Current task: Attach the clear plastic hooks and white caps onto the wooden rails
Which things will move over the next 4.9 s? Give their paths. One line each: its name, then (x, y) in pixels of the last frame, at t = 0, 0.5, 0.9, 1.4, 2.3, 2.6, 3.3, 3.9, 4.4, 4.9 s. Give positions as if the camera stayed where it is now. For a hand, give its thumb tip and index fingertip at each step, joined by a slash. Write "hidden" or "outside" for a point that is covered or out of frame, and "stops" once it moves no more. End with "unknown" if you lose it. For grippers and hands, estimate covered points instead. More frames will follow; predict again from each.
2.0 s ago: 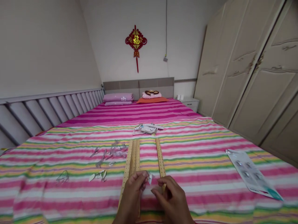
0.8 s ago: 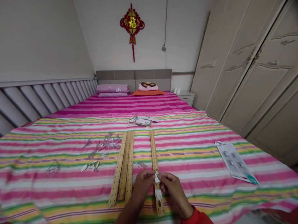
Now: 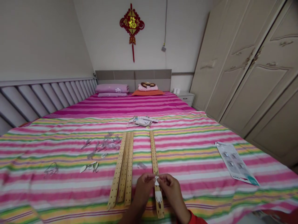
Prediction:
white adhesive hook: (156, 181) (161, 174) (158, 174) (159, 177) (157, 180) stops
left hand: (158, 179)/(155, 177) (157, 172)/(155, 169) (158, 174)/(157, 176) (160, 174)/(156, 176) (156, 177)/(154, 178) (155, 177)/(153, 179) (156, 178)/(152, 179) (156, 178)/(153, 177) (155, 175)/(153, 178) (155, 176)/(153, 178)
right hand: (156, 177)/(158, 180) (161, 175)/(161, 178) (159, 177)/(158, 178) (162, 174)/(162, 177) (159, 176)/(162, 183) (158, 175)/(162, 183) (158, 176)/(164, 183) (160, 177)/(159, 178) (159, 178)/(158, 178) (158, 178)/(158, 177)

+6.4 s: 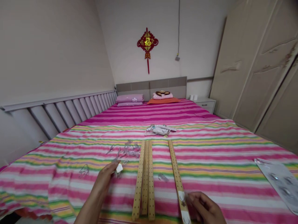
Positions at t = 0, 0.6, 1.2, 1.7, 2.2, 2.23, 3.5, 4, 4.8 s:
white adhesive hook: (119, 169) (184, 193) (181, 176) (180, 181) stops
left hand: (118, 162)/(119, 161) (185, 189)/(187, 191) (182, 173)/(179, 168) (179, 183)/(180, 176) (179, 181)/(180, 175) (179, 181)/(180, 175) (179, 191)/(181, 182) (121, 172)/(122, 170) (114, 169)/(115, 172)
right hand: (189, 196)/(188, 200) (185, 197)/(185, 199) (182, 174)/(184, 176) (180, 177)/(182, 179) (180, 178)/(181, 180) (180, 178)/(181, 179) (181, 179)/(182, 181) (187, 183)/(186, 186) (186, 184)/(185, 187)

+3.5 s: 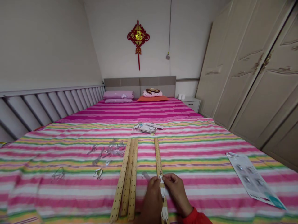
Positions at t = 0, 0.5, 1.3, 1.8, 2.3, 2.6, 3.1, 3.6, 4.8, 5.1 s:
white adhesive hook: (100, 173) (99, 173) (98, 173) (98, 160) (143, 173) (159, 183) (163, 189) (163, 181) (159, 163) (159, 164)
left hand: (160, 188)/(163, 178) (101, 173)/(103, 171) (94, 170)/(95, 174) (99, 157)/(99, 160) (140, 174)/(140, 175) (156, 184)/(157, 186) (161, 187)/(159, 187) (160, 185)/(159, 186) (160, 161)/(158, 162) (159, 163)/(157, 164)
right hand: (162, 176)/(164, 178) (167, 180)/(167, 182) (167, 180)/(166, 183) (167, 180)/(166, 183) (163, 180)/(163, 181) (158, 187)/(159, 180) (161, 189)/(158, 184) (165, 181)/(163, 180) (160, 160)/(161, 162) (161, 162)/(161, 165)

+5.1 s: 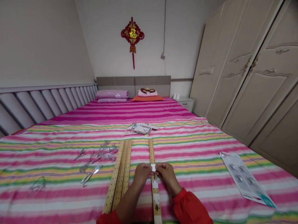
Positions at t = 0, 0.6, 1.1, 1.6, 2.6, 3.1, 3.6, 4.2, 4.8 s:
white adhesive hook: (156, 184) (156, 184) (156, 184) (156, 184) (158, 182) (166, 187) (161, 187) (158, 189) (158, 187)
white adhesive hook: (153, 168) (154, 166) (151, 167) (149, 170) (148, 169) (156, 177) (155, 181) stops
left hand: (153, 167)/(151, 168) (154, 164)/(152, 166) (153, 164)/(150, 167) (149, 168)/(147, 171) (148, 167)/(147, 169) (157, 175)/(155, 178) (153, 182)/(153, 181) stops
right hand: (155, 166)/(156, 169) (155, 164)/(156, 166) (154, 167)/(155, 165) (159, 183)/(156, 178) (158, 178)/(163, 177) (167, 181)/(171, 185) (162, 181)/(165, 184) (159, 182)/(163, 186) (159, 180)/(162, 184)

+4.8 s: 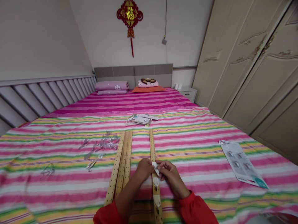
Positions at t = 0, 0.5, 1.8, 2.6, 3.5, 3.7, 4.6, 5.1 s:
white adhesive hook: (157, 172) (157, 171) (158, 164) (155, 156) (152, 151) (154, 151) (154, 154) (154, 154)
left hand: (153, 167)/(153, 167) (152, 168)/(152, 166) (133, 150)/(136, 148) (150, 158)/(153, 158) (152, 149)/(153, 148) (154, 147)/(152, 146) (152, 152)/(153, 150) (151, 152)/(153, 151)
right hand: (158, 166)/(161, 169) (158, 166)/(160, 168) (158, 158)/(162, 164) (155, 150)/(158, 150) (157, 151)/(158, 154) (155, 149)/(157, 152) (155, 153)/(158, 158) (155, 152)/(158, 157)

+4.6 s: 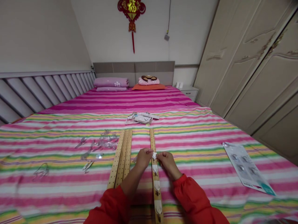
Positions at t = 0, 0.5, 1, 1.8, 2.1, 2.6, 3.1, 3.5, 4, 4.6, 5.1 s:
clear plastic piece: (134, 161) (134, 161) (134, 160) (134, 158) (126, 164) (93, 170) (98, 166) (103, 162) (107, 162) (103, 164) (101, 167)
left hand: (153, 153)/(154, 151) (152, 153)/(154, 152) (145, 144)/(148, 146) (135, 156)/(136, 159) (125, 162)/(129, 161) (95, 172)/(101, 167) (98, 167)/(101, 167) (101, 160)/(101, 165) (106, 158)/(105, 162) (90, 159)/(92, 156) (81, 169)/(82, 170)
right hand: (156, 154)/(159, 159) (156, 153)/(159, 158) (159, 152)/(161, 158) (157, 167)/(160, 174) (142, 176)/(143, 177) (119, 190)/(116, 190) (104, 189)/(101, 189) (107, 183)/(103, 184) (111, 174)/(109, 174) (108, 176)/(105, 163) (104, 174)/(106, 169)

